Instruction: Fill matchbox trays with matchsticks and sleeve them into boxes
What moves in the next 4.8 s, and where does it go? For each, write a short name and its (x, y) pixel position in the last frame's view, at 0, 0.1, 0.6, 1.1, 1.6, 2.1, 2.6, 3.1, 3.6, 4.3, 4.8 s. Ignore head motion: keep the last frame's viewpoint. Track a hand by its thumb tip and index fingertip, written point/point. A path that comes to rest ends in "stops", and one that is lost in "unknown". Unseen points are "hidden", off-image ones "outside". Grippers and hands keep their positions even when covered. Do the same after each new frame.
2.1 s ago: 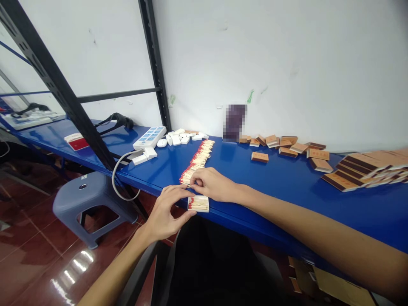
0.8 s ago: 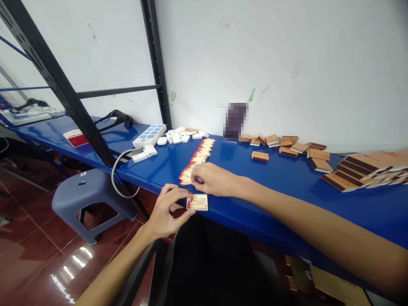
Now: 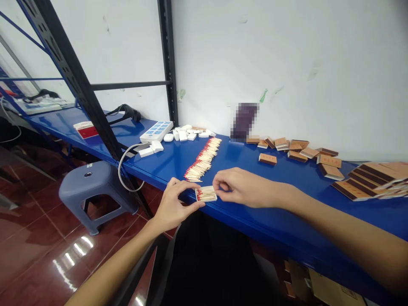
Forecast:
white matchbox tray filled with matches: (206, 194) (205, 194) (207, 195) (213, 192) (235, 192) (236, 193) (229, 193) (229, 195) (230, 193) stops
red-tipped matchstick: hidden hidden hidden hidden (194, 180) (196, 180) (211, 183) hidden hidden hidden hidden
left hand: (205, 203)/(200, 188) (205, 203)/(200, 187) (207, 203)/(202, 188) (211, 202)/(208, 186) (193, 179)/(191, 180) (192, 179)/(189, 183) (206, 184)/(204, 185) (224, 190)/(223, 191) (192, 176)/(190, 178) (193, 176)/(192, 178) (192, 176)/(194, 178)
right hand: (220, 193)/(223, 195) (218, 196)/(221, 198) (210, 199)/(213, 198) (216, 199)/(214, 193) (241, 199)/(234, 189) (243, 199)/(235, 188) (233, 199)/(231, 180) (231, 202)/(228, 181) (235, 201)/(229, 197) (236, 202)/(229, 191) (237, 202)/(229, 191)

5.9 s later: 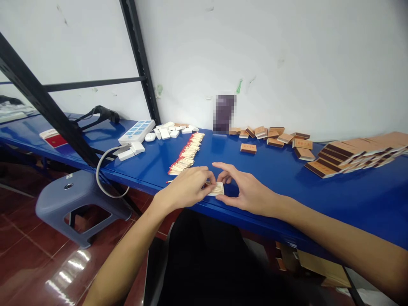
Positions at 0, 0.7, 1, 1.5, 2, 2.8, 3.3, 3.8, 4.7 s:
left hand: (214, 185)/(212, 187) (175, 180)/(172, 179) (175, 173)/(175, 175) (175, 174)/(175, 176) (176, 177)/(177, 175) (179, 176)/(177, 180) (210, 185)/(210, 188) (201, 177)/(201, 178) (174, 174)/(175, 175)
right hand: (218, 196)/(210, 166) (219, 197)/(210, 180) (219, 198)/(211, 181) (219, 197)/(210, 181) (219, 197)/(211, 181) (219, 197)/(210, 180) (218, 198)/(210, 169) (219, 198)/(209, 170) (218, 199)/(209, 172)

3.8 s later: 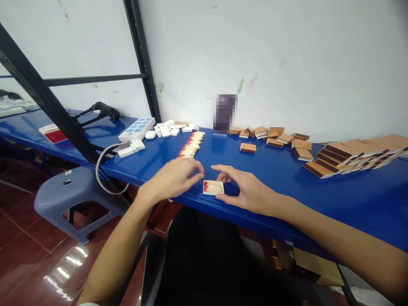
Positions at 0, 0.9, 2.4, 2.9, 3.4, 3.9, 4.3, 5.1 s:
red-tipped matchstick: hidden hidden hidden hidden (177, 172) (204, 179) (209, 182) hidden
left hand: (201, 175)/(201, 176) (174, 171)/(175, 173) (214, 187)/(213, 190) (171, 171)/(171, 171) (175, 171)/(175, 174) (202, 178)/(201, 180) (211, 183)/(212, 183) (176, 170)/(176, 173)
right hand: (218, 195)/(209, 168) (218, 197)/(209, 170) (218, 195)/(209, 166) (217, 196)/(208, 170) (217, 197)/(209, 169) (218, 196)/(209, 170) (217, 196)/(209, 174) (217, 197)/(211, 182)

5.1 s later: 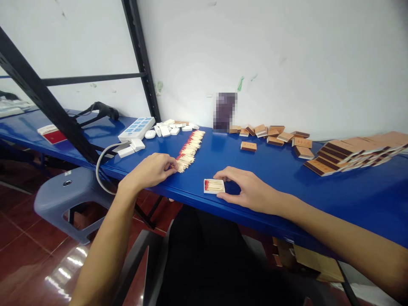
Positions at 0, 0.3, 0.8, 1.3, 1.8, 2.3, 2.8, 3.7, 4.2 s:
red-tipped matchstick: hidden hidden hidden hidden hidden hidden (180, 172) (182, 174) (206, 177)
left hand: (177, 169)/(176, 172) (179, 169)/(176, 173) (180, 171)/(178, 174) (203, 178)/(201, 181) (191, 172)/(189, 175) (179, 169)/(177, 172) (180, 170)/(177, 174) (185, 172)/(181, 177) (205, 176)/(203, 180)
right hand: (219, 196)/(213, 181) (219, 195)/(212, 181) (219, 195)/(210, 172) (219, 195)/(219, 184) (218, 194)/(216, 184) stops

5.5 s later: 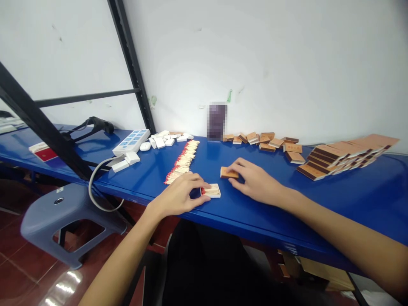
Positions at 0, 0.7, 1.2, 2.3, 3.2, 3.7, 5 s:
brown matchbox sleeve: (229, 173) (226, 186) (221, 186) (247, 164) hidden hidden (313, 168)
white matchbox tray: (120, 166) (120, 166) (120, 166) (120, 166) (120, 166) hidden (194, 194)
left hand: (211, 198)/(213, 189) (208, 194)/(212, 184) (210, 199)/(212, 171) (211, 195)/(215, 185) (169, 160)/(168, 152) (137, 166)/(134, 157) (191, 203)/(192, 191)
right hand: (231, 178)/(227, 175) (228, 193)/(223, 181) (223, 191)/(218, 183) (246, 167)/(245, 163) (298, 167)/(296, 164) (271, 163)/(273, 156) (243, 170)/(237, 165)

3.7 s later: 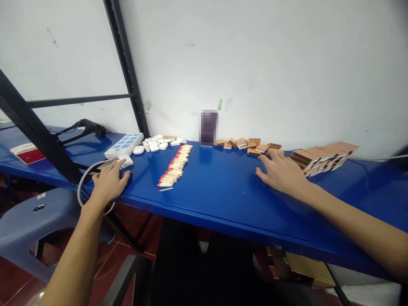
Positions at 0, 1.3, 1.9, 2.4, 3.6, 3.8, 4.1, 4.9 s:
white matchbox tray: hidden (185, 194) (195, 189) (196, 191) (193, 200) stops
red-tipped matchstick: (166, 190) (166, 190) (166, 190) (166, 190) (167, 189) (167, 194) (174, 195) (192, 198)
left hand: (130, 169)/(127, 161) (183, 204)/(185, 192) (160, 181)/(157, 181) (162, 181)/(158, 184) (163, 188)/(164, 191) (164, 189)/(161, 198) (185, 185)/(184, 190) (165, 184)/(165, 186)
right hand: (258, 167)/(259, 160) (232, 173)/(227, 168) (200, 194)/(196, 187) (199, 198)/(197, 190) (199, 204)/(194, 195) (199, 202)/(193, 191) (200, 200)/(192, 184) (200, 201)/(198, 204)

